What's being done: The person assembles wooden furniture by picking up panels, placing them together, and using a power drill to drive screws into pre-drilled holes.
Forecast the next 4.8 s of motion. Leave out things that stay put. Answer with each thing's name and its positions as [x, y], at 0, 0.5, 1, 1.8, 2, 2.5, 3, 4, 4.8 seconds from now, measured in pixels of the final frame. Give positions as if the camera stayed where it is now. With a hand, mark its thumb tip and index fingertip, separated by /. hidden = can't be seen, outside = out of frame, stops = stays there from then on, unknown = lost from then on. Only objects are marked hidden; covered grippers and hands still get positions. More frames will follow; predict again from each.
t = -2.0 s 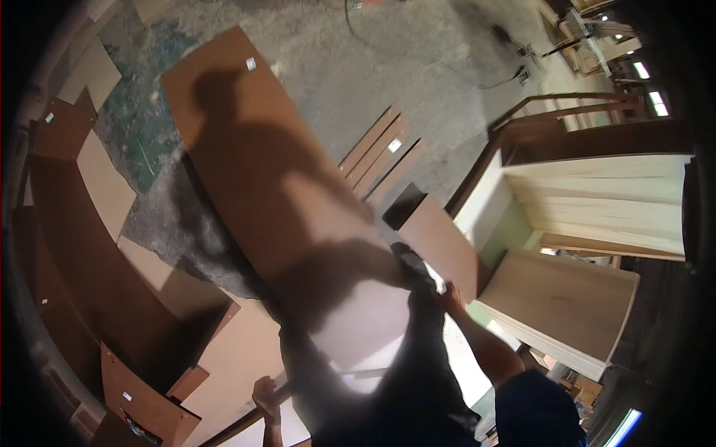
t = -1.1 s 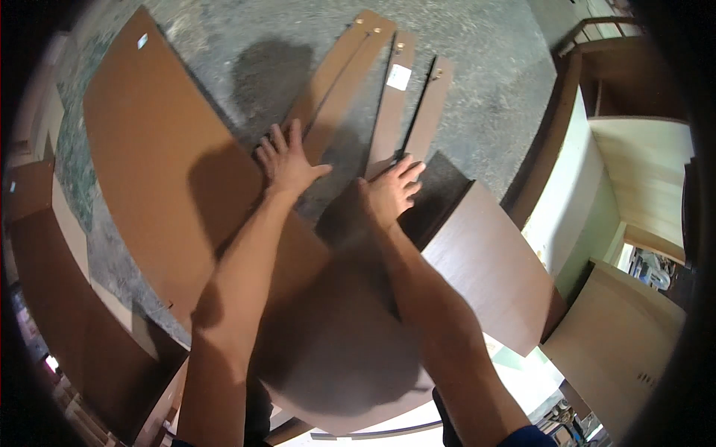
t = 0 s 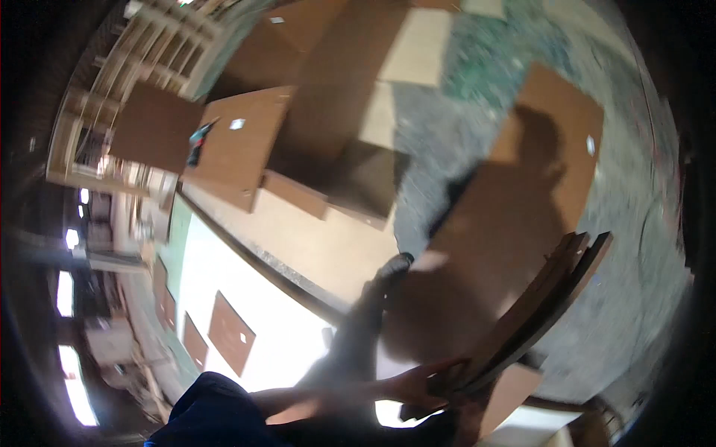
narrow brown wooden strip with pins: [548, 313] [143, 229] [138, 278] [195, 261] [194, 256] [115, 219] [107, 195] [122, 194] [110, 198]
bunch of narrow brown wooden strips: [518, 316] [174, 244] [162, 286] [207, 272] [209, 280] [187, 265] stops
left hand: [446, 405]/[467, 363] [170, 310]/[183, 282] [176, 293]/[190, 286] [214, 279]/[219, 284] [219, 291]/[218, 299] [134, 229]/[143, 226] [129, 212]/[137, 213] [132, 192]/[132, 196] [112, 167]/[108, 160]
right hand: [461, 374]/[472, 356] [214, 298]/[231, 298] [162, 289]/[183, 280] [215, 277]/[219, 260] [218, 266]/[220, 254] [136, 235]/[143, 234] [123, 198]/[129, 189] [137, 213]/[142, 205] [140, 206]/[140, 205]

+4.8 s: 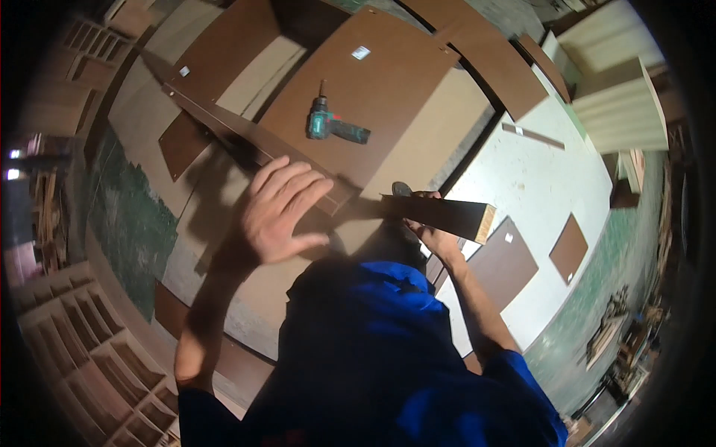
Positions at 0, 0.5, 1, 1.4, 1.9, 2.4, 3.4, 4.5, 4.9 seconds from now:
narrow brown wooden strip with pins: [436, 215] [372, 242] [363, 230] [361, 226] [365, 223] [350, 244] [363, 229] [355, 206] [361, 219]
large square brown panel: [246, 143] [244, 156] [247, 147] [249, 139] [256, 136] [239, 137] [268, 132] [262, 153] [281, 169]
left hand: [323, 231]/[327, 183] [321, 206]/[325, 191] [324, 202]/[328, 186] [329, 197]/[334, 180] [332, 193]/[338, 177] [360, 226]/[355, 202] [317, 175]/[327, 158] [295, 173]/[282, 156] [285, 177]/[295, 165]
right hand: [412, 215]/[417, 203] [365, 229]/[375, 209] [356, 221]/[369, 202] [357, 216]/[366, 200] [360, 221]/[372, 204] [356, 224]/[370, 206] [360, 216]/[379, 192] [317, 249]/[360, 178] [349, 216]/[364, 201]

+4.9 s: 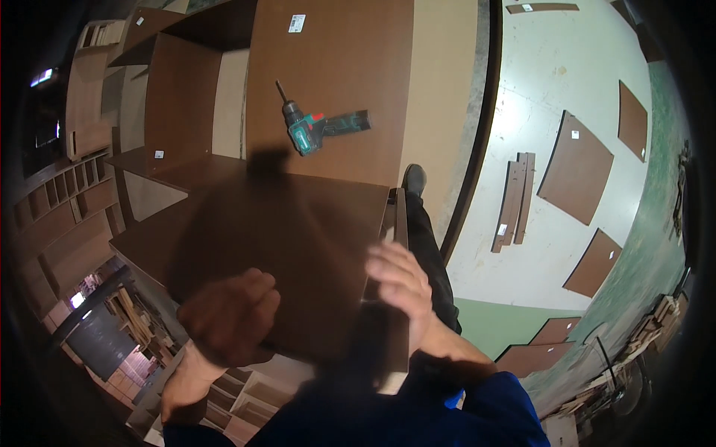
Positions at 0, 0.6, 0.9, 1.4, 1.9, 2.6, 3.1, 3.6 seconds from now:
narrow brown wooden strip with pins: [397, 285] [417, 302] [423, 295] [440, 262] [350, 321] [414, 263] [414, 245] [414, 245]
large square brown panel: [274, 257] [290, 257] [290, 235] [300, 211] [250, 213] [226, 187] [270, 191] [270, 191]
left hand: [268, 314]/[269, 294] [289, 310]/[271, 298] [288, 307]/[264, 302] [292, 305]/[259, 292] [286, 300]/[254, 291] [282, 296]/[260, 284] [181, 291]/[151, 268] [123, 316]/[104, 300]
right hand: [373, 315]/[384, 290] [391, 261]/[406, 229] [466, 258]/[434, 175] [438, 173]/[403, 140] [452, 243]/[392, 163] [414, 203]/[395, 184] [451, 274]/[444, 273] [446, 283]/[451, 277]

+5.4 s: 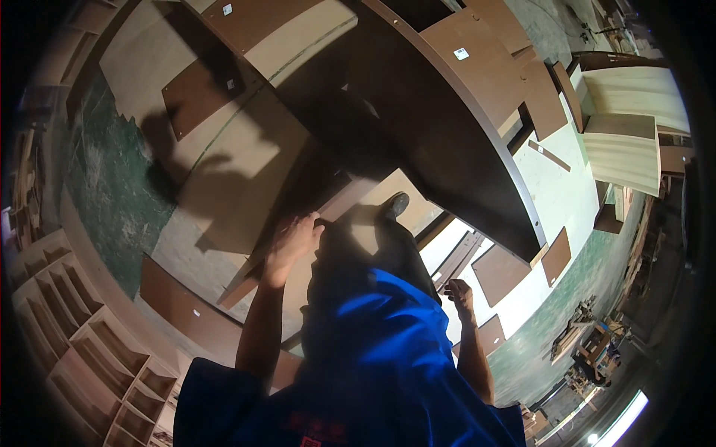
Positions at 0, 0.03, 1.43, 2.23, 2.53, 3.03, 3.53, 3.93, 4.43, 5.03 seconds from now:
narrow brown wooden strip with pins: [481, 227] [481, 227] [481, 227] [481, 220] [482, 221] [486, 223] [482, 226] [486, 228] [460, 226] [411, 204]
large square brown panel: [408, 123] [408, 123] [408, 123] [427, 116] [435, 117] [437, 120] [436, 124] [417, 124] [348, 113] [348, 123]
left hand: [320, 227]/[314, 217] [320, 226]/[314, 216] [303, 168]/[316, 164] [277, 234]/[283, 231] [295, 222]/[300, 216] [304, 223]/[307, 218] [304, 226]/[308, 223] [307, 215]/[309, 210] [407, 144]/[439, 103] [420, 121]/[447, 123]
right hand: [452, 280]/[448, 282] [452, 278]/[449, 280] [498, 268]/[491, 263] [514, 187]/[523, 178] [513, 187]/[525, 184] [519, 196]/[528, 194] [522, 209]/[532, 205] [528, 230]/[533, 216] [466, 251]/[479, 228] [436, 215]/[455, 200]

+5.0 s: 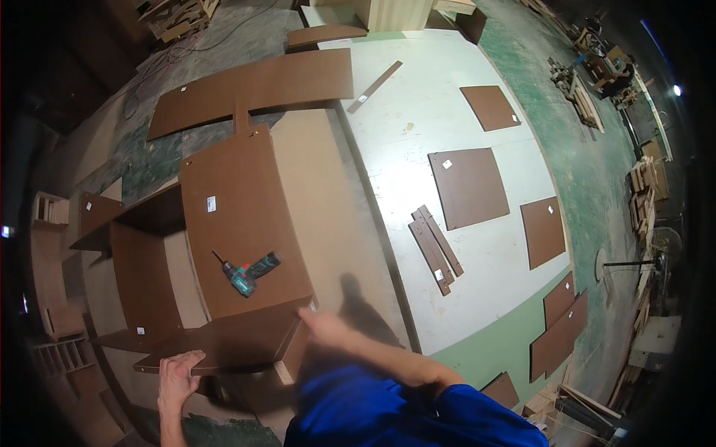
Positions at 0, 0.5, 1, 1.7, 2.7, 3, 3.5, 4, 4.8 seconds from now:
narrow brown wooden strip with pins: [295, 344] [325, 367] [332, 310] [294, 202] [259, 138] [263, 144] [264, 138] [261, 135] [266, 139]
large square brown panel: [229, 341] [241, 382] [218, 320] [203, 229] [186, 180] [188, 176] [187, 168] [188, 162] [186, 162]
left hand: [196, 375]/[201, 357] [185, 422]/[186, 397] [158, 318]/[156, 306] [144, 194]/[146, 195] [136, 153]/[138, 147] [138, 136]/[138, 134] [143, 121]/[143, 116] [139, 116]/[145, 109] [139, 103]/[143, 103]
right hand: [308, 337]/[303, 314] [326, 356]/[309, 330] [322, 258]/[320, 250] [269, 155]/[260, 163] [246, 119]/[245, 127] [248, 121]/[249, 131] [251, 119]/[250, 129] [249, 117]/[248, 124] [249, 122]/[252, 132]

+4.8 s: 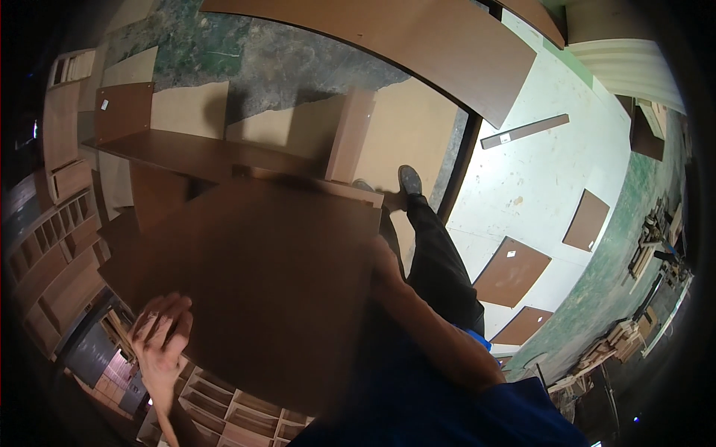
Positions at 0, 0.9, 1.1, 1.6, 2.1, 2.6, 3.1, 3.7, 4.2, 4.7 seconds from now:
narrow brown wooden strip with pins: [371, 285] [367, 286] [374, 287] [375, 280] [384, 278] [393, 287] [382, 300] [398, 297] [502, 293] [441, 283]
large square brown panel: [257, 285] [262, 280] [266, 282] [270, 284] [266, 277] [279, 283] [285, 292] [276, 295] [289, 296] [283, 287]
left hand: [181, 330]/[182, 316] [174, 320]/[182, 308] [195, 326]/[210, 312] [205, 337]/[199, 305] [224, 314]/[196, 294] [233, 323]/[206, 296] [229, 302]/[209, 286] [231, 290]/[204, 273] [234, 310]/[214, 280] [225, 293]/[204, 270]
right hand: [363, 245]/[359, 234] [364, 246]/[361, 241] [368, 238]/[362, 235] [379, 260]/[380, 244] [376, 258]/[368, 229] [377, 251]/[379, 225] [381, 268]/[387, 246] [374, 298]/[380, 282] [491, 223]/[478, 225] [416, 240]/[411, 252]

